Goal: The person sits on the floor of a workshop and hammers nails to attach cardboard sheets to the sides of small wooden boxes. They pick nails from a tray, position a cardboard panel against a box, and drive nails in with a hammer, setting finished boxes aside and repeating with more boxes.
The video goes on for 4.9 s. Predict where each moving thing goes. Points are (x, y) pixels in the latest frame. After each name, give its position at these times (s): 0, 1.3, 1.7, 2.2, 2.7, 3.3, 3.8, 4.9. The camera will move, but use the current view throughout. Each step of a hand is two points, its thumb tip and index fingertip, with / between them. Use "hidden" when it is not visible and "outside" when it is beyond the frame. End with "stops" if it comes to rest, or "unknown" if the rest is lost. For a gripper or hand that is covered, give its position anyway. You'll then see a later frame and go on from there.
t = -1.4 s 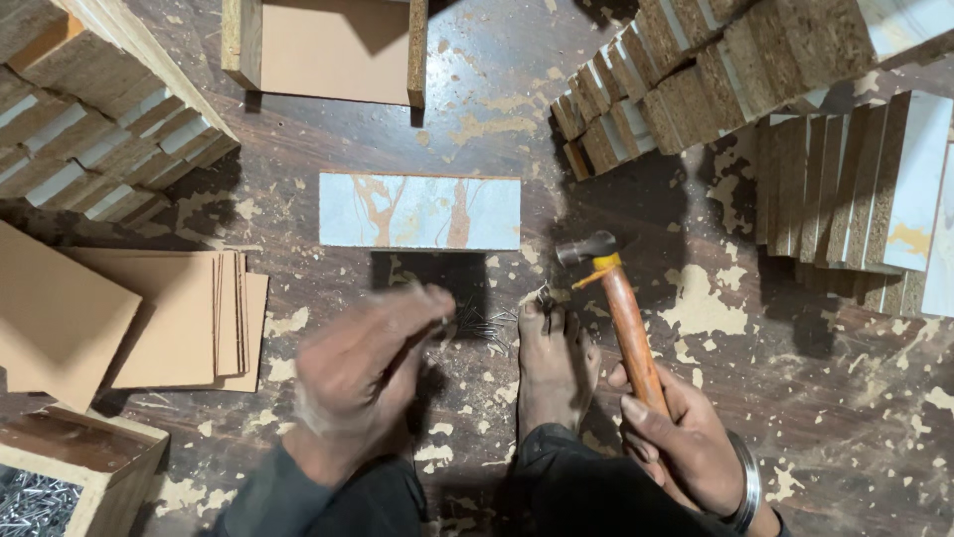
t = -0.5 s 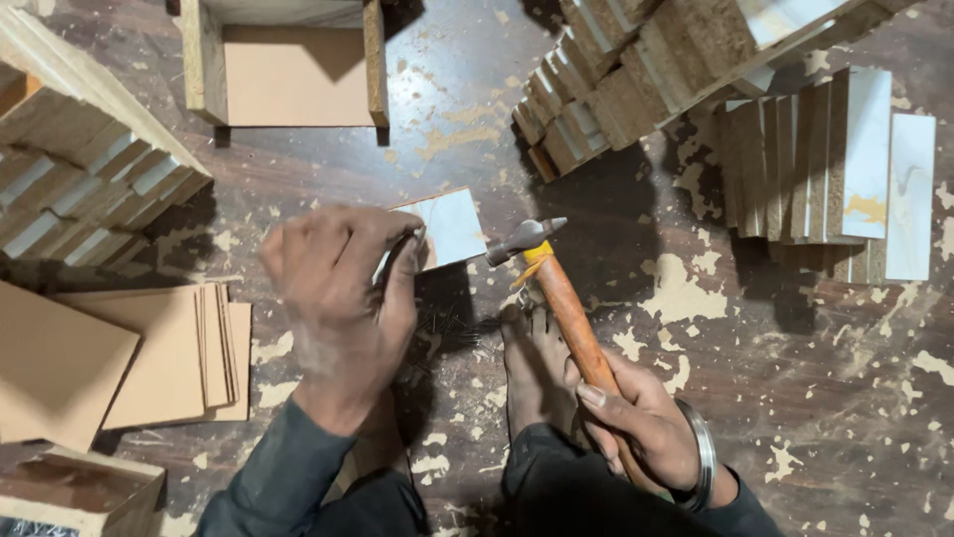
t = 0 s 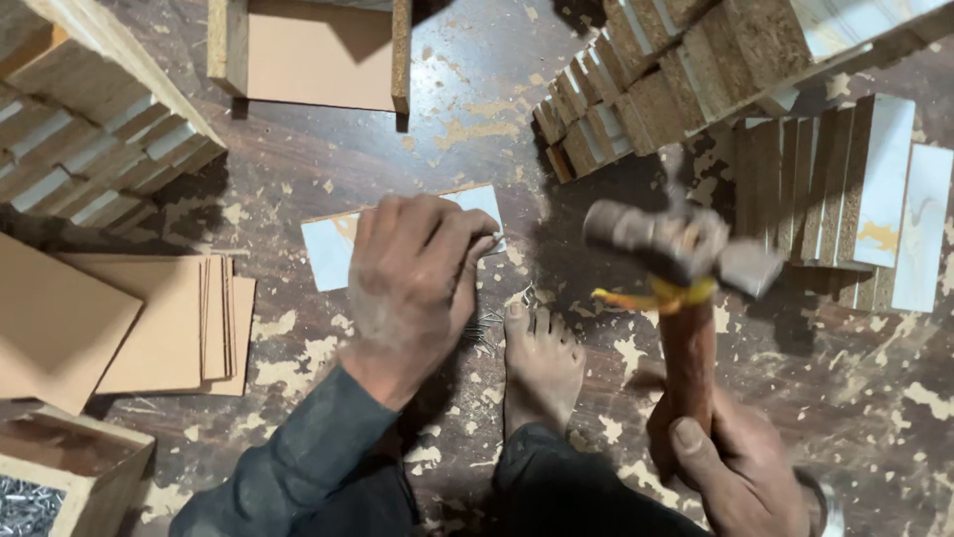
wooden-handled hammer: (687, 336) (683, 346) (683, 318) (620, 355) (604, 332) (614, 300) (740, 315) (642, 340)
left hand: (489, 236)/(479, 226) (489, 243)/(477, 237) (515, 267)/(465, 179) (462, 275)/(445, 187) (466, 273)/(454, 183) (479, 268)/(460, 181) (477, 273)/(462, 183) (478, 276)/(463, 190)
right hand: (662, 429)/(651, 391) (711, 403)/(691, 395) (707, 404)/(708, 402) (654, 435)/(654, 402) (653, 412)/(648, 373) (662, 372)/(663, 364) (724, 382)/(712, 383) (649, 380)/(635, 382)

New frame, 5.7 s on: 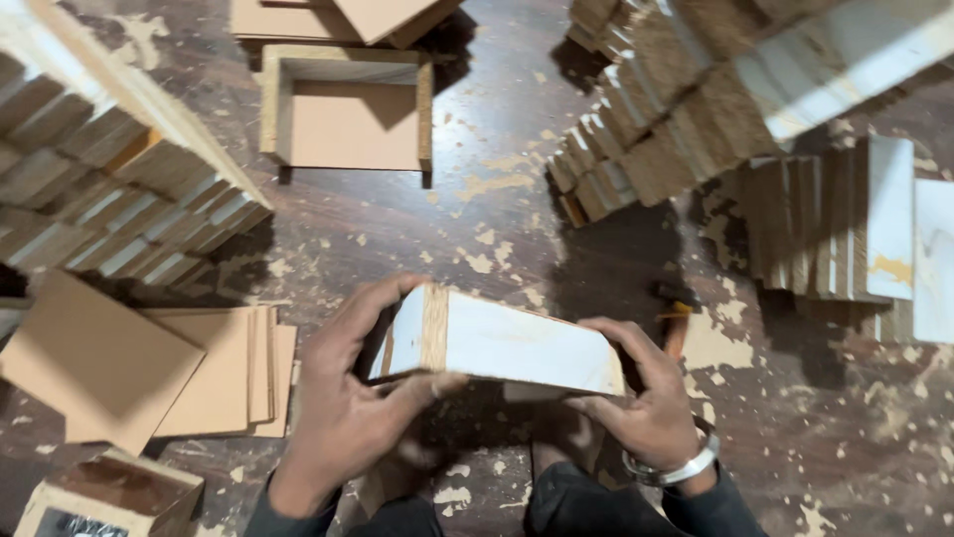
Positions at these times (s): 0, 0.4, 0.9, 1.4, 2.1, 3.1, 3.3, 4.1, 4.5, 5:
small wooden box with marble-patterned sides: (495, 346) (466, 384) (467, 327) (340, 201) (301, 110) (292, 147) stops
tan cardboard sheet: (101, 361) (101, 361) (101, 361) (101, 361) (101, 361) (101, 361) (101, 361) (101, 361) (159, 371) (275, 376)
left hand: (454, 374)/(418, 277) (415, 337)/(394, 282) (354, 392)/(331, 267) (345, 193)/(306, 175) (364, 161)/(258, 108) (395, 344)/(371, 305) (382, 344)/(360, 313) (243, 351)/(166, 369) (226, 386)/(125, 418) (267, 424)/(261, 405)
right hand: (568, 402)/(586, 326) (569, 364)/(576, 331) (583, 319)/(545, 335) (512, 183)/(463, 244) (401, 216)/(436, 130) (680, 316)/(704, 289) (676, 357)/(703, 330) (589, 379)/(605, 345) (577, 360)/(583, 327) (785, 154)/(835, 55)

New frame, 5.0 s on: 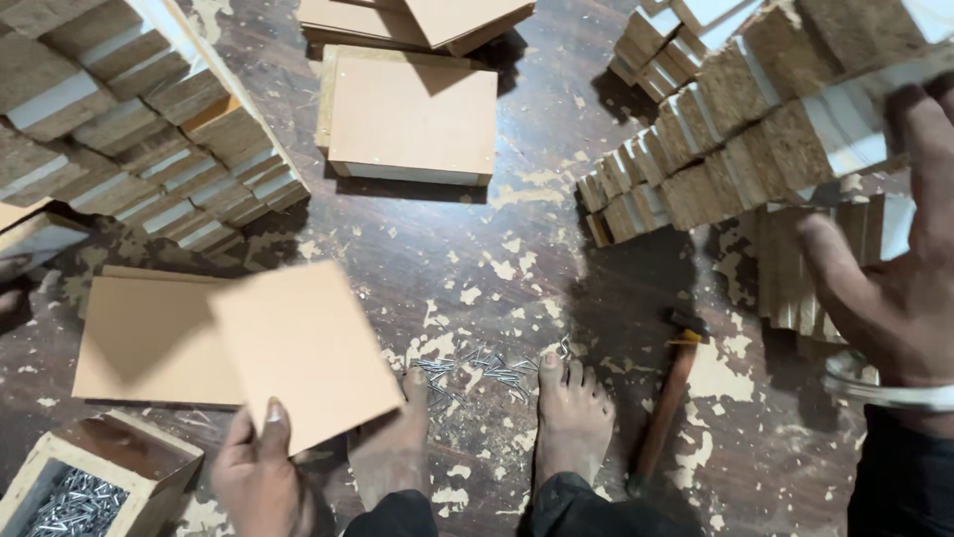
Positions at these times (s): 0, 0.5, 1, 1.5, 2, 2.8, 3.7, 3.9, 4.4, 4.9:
tan cardboard sheet: (307, 355) (380, 267) (447, 208) (460, 215) (464, 215) (459, 219) stops
marble-patterned chipboard plank: (887, 113) (852, 257) (602, 287) (483, 301) (479, 300) (469, 308) stops
left hand: (281, 405)/(275, 386) (355, 354)/(350, 315) (406, 251)/(408, 235) (434, 254)/(433, 246) (434, 262)/(430, 257) (423, 308)/(414, 272) (407, 313)/(405, 309) (405, 313)/(407, 307) (395, 314)/(400, 314) (408, 309)/(401, 305)
right hand: (829, 201)/(883, 118) (865, 340)/(917, 299) (519, 308)/(506, 286) (511, 301)/(520, 272) (497, 294)/(519, 263) (514, 295)/(525, 279) (511, 294)/(521, 284) (514, 298)/(526, 289) (516, 296)/(528, 295) (512, 293)/(523, 288)

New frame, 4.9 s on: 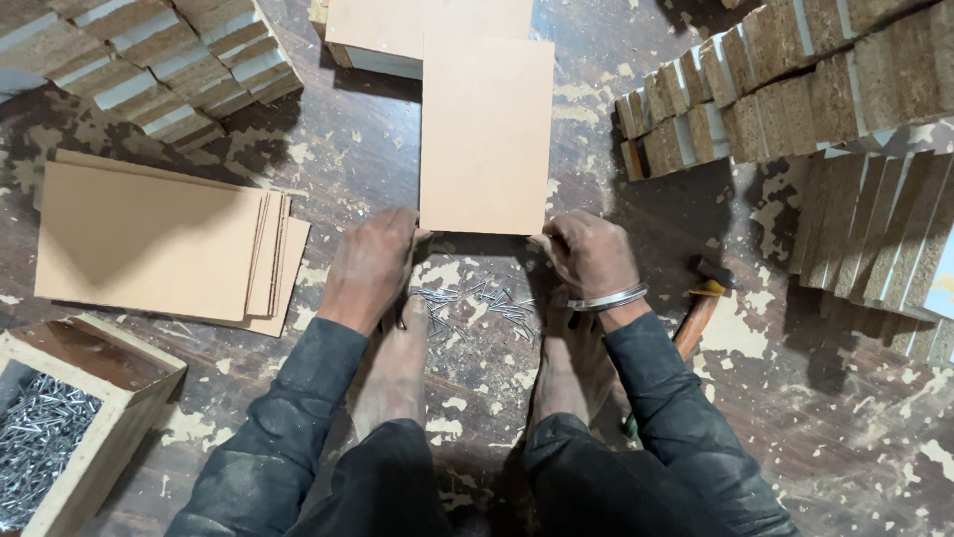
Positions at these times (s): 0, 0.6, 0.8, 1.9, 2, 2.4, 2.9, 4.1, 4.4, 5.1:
wooden-handled hammer: (690, 331) (690, 331) (690, 331) (704, 346) (707, 330) (602, 319) (594, 310) (675, 303) stops
left hand: (411, 232)/(404, 228) (472, 303)/(500, 279) (483, 298)/(498, 284) (510, 249)/(522, 234) (518, 238)/(530, 221) (524, 238)/(519, 219) (521, 235)/(517, 215) (428, 238)/(436, 205) (425, 248)/(439, 211) (415, 237)/(442, 202)
right hand: (530, 225)/(542, 220) (649, 333)/(661, 325) (665, 357)/(697, 343) (676, 393)/(659, 373) (673, 404)/(670, 377) (601, 374)/(608, 365) (599, 361)/(607, 356) (519, 230)/(534, 198) (532, 221)/(533, 216) (536, 225)/(533, 215)

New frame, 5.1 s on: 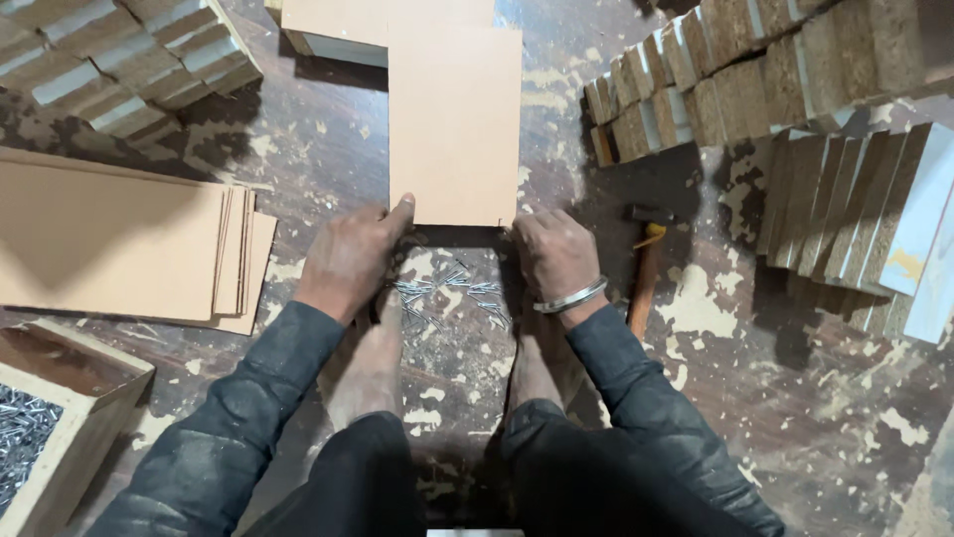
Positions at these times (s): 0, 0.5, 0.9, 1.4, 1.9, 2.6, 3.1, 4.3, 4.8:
wooden-handled hammer: (644, 291) (644, 291) (644, 291) (638, 287) (566, 284) (551, 290) (585, 284) (627, 308) (626, 307)
left hand: (386, 228)/(412, 191) (391, 227)/(417, 187) (384, 232)/(409, 191) (385, 227)/(409, 191) (377, 230)/(412, 190) (380, 223)/(411, 191) (379, 224)/(409, 192) (410, 246)/(403, 201) (425, 298)/(440, 281)
right hand: (506, 213)/(503, 203) (501, 210)/(496, 200) (593, 278)/(651, 249) (625, 344)/(623, 331) (576, 333)/(591, 320) (563, 334)/(577, 315) (578, 335)/(588, 321) (610, 332)/(600, 353) (612, 334)/(599, 352)

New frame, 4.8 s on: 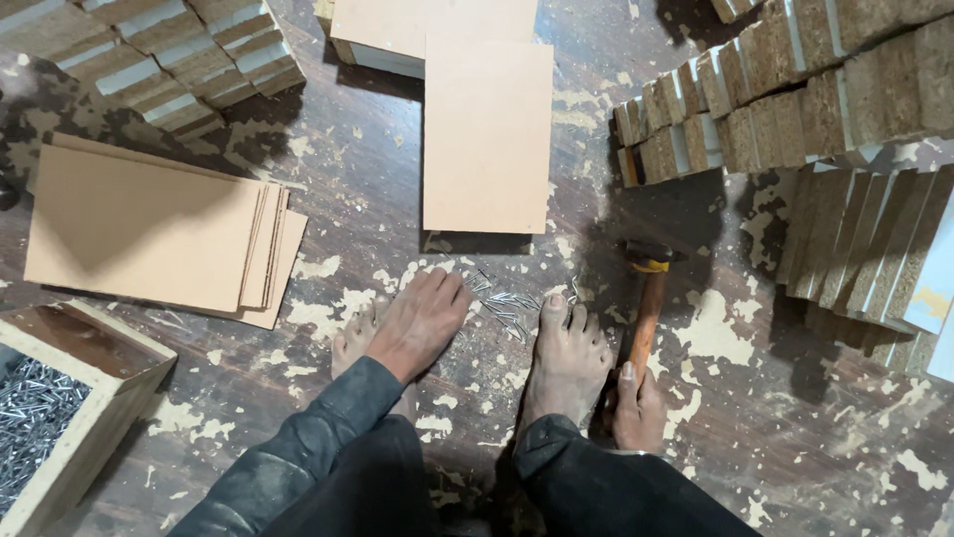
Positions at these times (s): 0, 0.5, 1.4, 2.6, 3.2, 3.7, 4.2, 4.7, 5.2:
wooden-handled hammer: (644, 328) (644, 329) (642, 325) (645, 326) (547, 298) (538, 295) (565, 303) (558, 299) (566, 310)
small steel nail: hidden hidden hidden (439, 283) (453, 224) stops
left hand: (443, 306)/(459, 291) (439, 305)/(445, 297) (425, 286)/(440, 267) (433, 290)/(444, 280) (444, 232)/(448, 221) (448, 230)/(448, 219) (456, 236)/(444, 204) (433, 235)/(437, 202) (431, 228)/(443, 198)
right hand: (628, 354)/(613, 372) (628, 352)/(615, 370) (631, 354)/(609, 371) (635, 359)/(613, 372) (569, 353)/(578, 328) (565, 351)/(573, 324) (580, 359)/(591, 331) (576, 359)/(587, 334) (568, 350)/(575, 334)

